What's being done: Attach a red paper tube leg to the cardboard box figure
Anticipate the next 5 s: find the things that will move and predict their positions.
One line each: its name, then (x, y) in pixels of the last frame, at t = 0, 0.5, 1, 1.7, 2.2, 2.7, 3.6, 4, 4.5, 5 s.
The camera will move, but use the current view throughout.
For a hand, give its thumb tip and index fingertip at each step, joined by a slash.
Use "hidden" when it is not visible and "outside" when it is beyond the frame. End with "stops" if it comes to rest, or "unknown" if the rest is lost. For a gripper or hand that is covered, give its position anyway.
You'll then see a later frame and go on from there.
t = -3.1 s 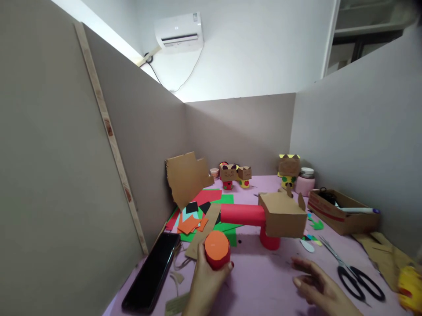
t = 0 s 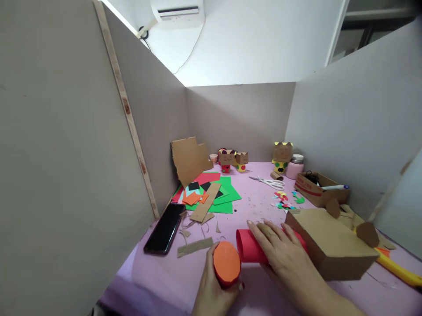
short red paper tube leg with orange cap: (227, 265) (244, 262) (253, 267) (253, 267) (250, 268) (248, 269) (254, 265) (254, 264) (253, 264) (257, 271)
left hand: (233, 281)/(218, 245) (250, 284)/(238, 240) (261, 279)/(251, 238) (261, 277)/(250, 239) (260, 276)/(244, 235) (255, 275)/(242, 238) (244, 265)/(238, 240) (241, 256)/(240, 237) (238, 258)/(239, 240) (246, 263)/(240, 240)
right hand: (275, 249)/(249, 226) (274, 247)/(256, 221) (282, 255)/(255, 225) (282, 253)/(255, 228) (281, 252)/(253, 229) (280, 249)/(252, 228) (285, 308)/(263, 261) (270, 300)/(255, 255) (266, 306)/(254, 255) (261, 307)/(254, 258)

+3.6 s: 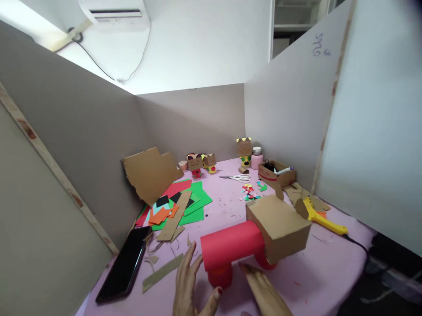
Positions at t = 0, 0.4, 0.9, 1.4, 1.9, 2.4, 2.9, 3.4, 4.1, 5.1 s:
short red paper tube leg with orange cap: (220, 276) (222, 274) (221, 274) (224, 282) (223, 283) (224, 285) stops
left hand: (210, 281)/(203, 254) (209, 271)/(207, 250) (207, 273)/(207, 252) (214, 276)/(207, 253) (215, 291)/(209, 258) (215, 303)/(220, 265) (217, 288)/(228, 274) (217, 294)/(226, 280) (214, 296)/(226, 275) (217, 299)/(221, 277)
right hand: (260, 305)/(236, 264) (247, 302)/(229, 260) (243, 311)/(228, 261) (237, 315)/(228, 264) (232, 300)/(224, 272) (234, 302)/(224, 272) (233, 303)/(223, 272) (231, 305)/(224, 271) (231, 305)/(224, 267) (229, 306)/(222, 267)

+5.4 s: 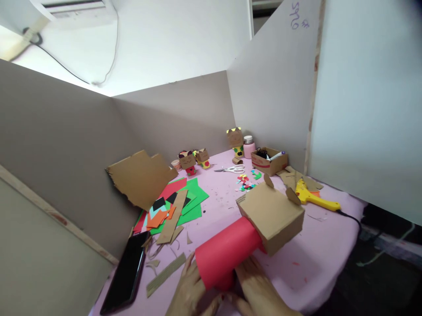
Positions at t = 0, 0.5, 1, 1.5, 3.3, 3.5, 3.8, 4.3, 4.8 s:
short red paper tube leg with orange cap: (226, 282) (224, 283) (226, 284) (225, 284) (225, 287) (223, 285) (223, 285) (218, 271) (213, 258)
left hand: (218, 295)/(222, 273) (218, 299)/(224, 271) (216, 295)/(225, 276) (218, 296)/(225, 275) (239, 311)/(213, 254) (186, 294)/(197, 284) (203, 292)/(200, 290) unknown

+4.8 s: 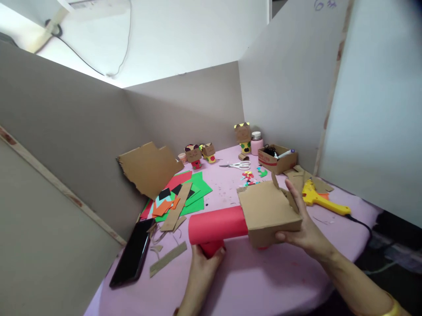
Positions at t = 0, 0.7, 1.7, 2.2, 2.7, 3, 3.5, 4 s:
short red paper tube leg with orange cap: (211, 248) (211, 254) (199, 264) stops
cardboard box figure with red tube body: (252, 219) (251, 220) (248, 221) (249, 222) (250, 224) (245, 227) (249, 224) (248, 224)
left hand: (220, 244)/(206, 228) (217, 256)/(207, 237) (218, 270)/(207, 257) (267, 274)/(250, 239) (238, 273)/(234, 255) (209, 246)/(195, 215) (182, 246)/(182, 227) (206, 255)/(208, 241)
right hand: (275, 232)/(289, 180) (276, 234)/(286, 179) (272, 225)/(277, 181) (275, 226)/(278, 184) (275, 231)/(279, 184) (275, 231)/(278, 185) stops

